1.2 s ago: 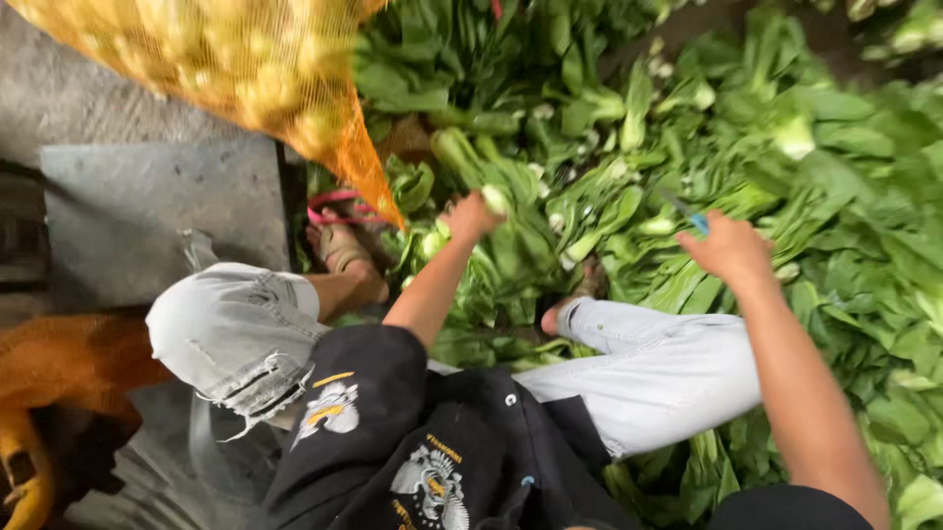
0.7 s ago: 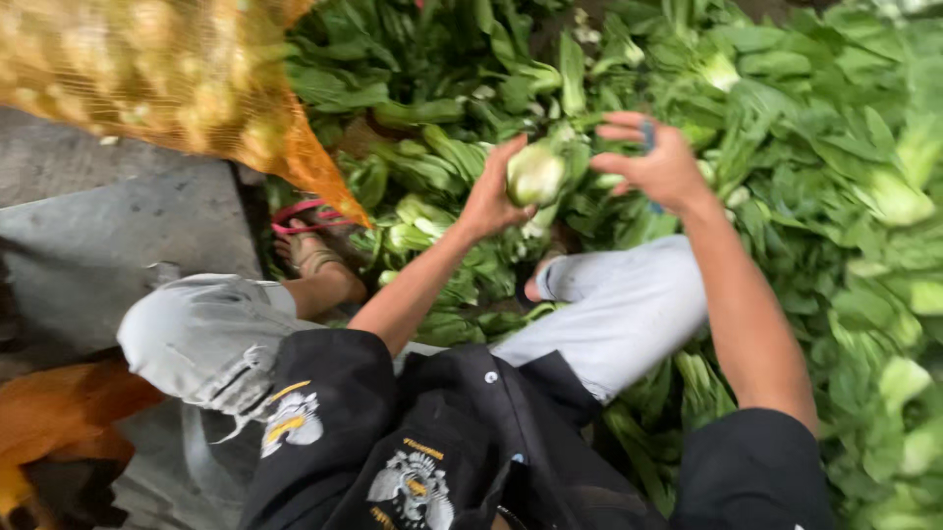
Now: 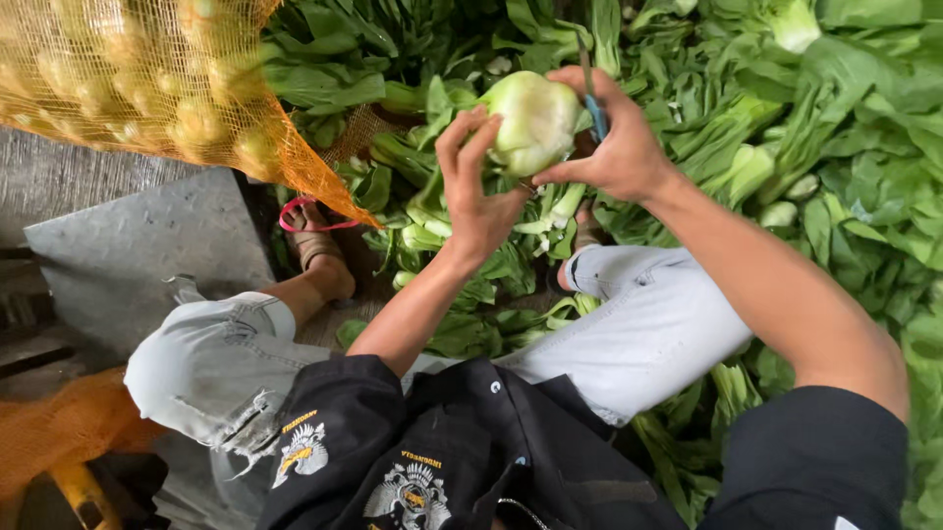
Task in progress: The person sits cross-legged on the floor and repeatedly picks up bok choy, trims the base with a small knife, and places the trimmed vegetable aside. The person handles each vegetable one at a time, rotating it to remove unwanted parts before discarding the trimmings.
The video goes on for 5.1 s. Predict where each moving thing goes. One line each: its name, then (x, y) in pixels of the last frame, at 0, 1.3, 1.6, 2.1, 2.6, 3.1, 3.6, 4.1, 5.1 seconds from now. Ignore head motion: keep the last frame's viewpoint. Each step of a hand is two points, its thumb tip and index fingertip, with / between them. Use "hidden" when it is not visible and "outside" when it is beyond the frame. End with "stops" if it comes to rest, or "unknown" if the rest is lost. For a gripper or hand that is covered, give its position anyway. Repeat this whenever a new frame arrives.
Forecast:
bok choy head: (530, 124) (492, 142) (527, 189) (527, 179) (453, 117) (517, 148) (504, 137) (484, 138) (510, 165)
small knife with blue handle: (591, 97) (610, 103) (583, 106) (579, 117) (545, 120) (529, 173) (609, 69) (534, 151) (625, 67)
outer bok choy leaf: hidden (420, 82) (541, 90) (531, 87) hidden hidden hidden hidden hidden
left hand: (535, 171)/(494, 117) (495, 183)/(477, 116) (511, 215)/(525, 139) (515, 202)/(510, 135) (491, 149)/(413, 88) (523, 200)/(485, 119) (537, 175)/(466, 100) (521, 172)/(455, 117) (542, 205)/(480, 137)
right hand: (538, 181)/(558, 80) (566, 172)/(595, 83) (529, 169)/(530, 110) (551, 168)/(552, 148) (562, 147)/(571, 117) (521, 185)/(522, 149) (613, 106)/(616, 83) (554, 156)/(580, 153) (624, 92)/(660, 101)

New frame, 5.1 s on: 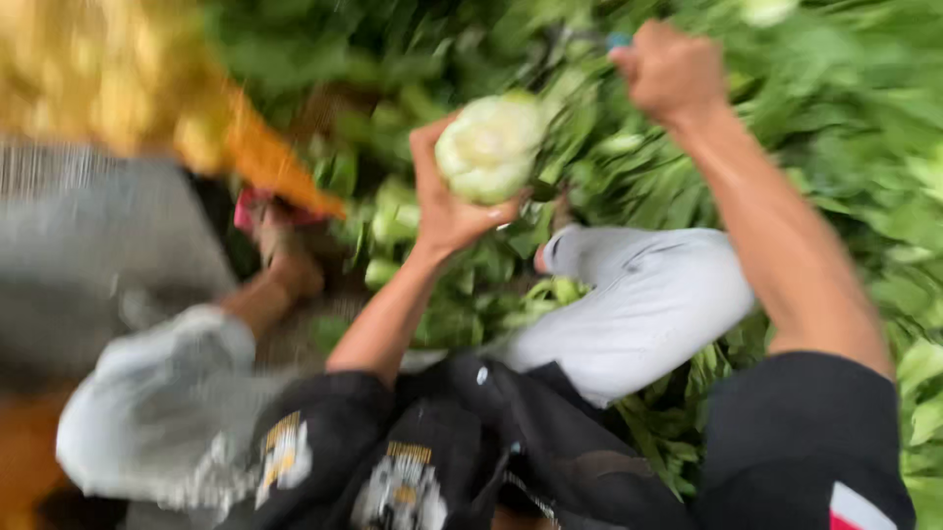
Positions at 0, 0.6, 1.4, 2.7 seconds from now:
bok choy head: (491, 147) (502, 170) (493, 158) (486, 148)
small knife with blue handle: (604, 40) (564, 99) (522, 172) (521, 180)
left hand: (526, 190)/(458, 117) (513, 218)/(499, 126) (510, 213)/(487, 122) (512, 198)/(470, 109)
right hand: (603, 67)/(639, 76) (544, 103)/(574, 105) (529, 187)/(571, 151) (533, 185)/(572, 156)

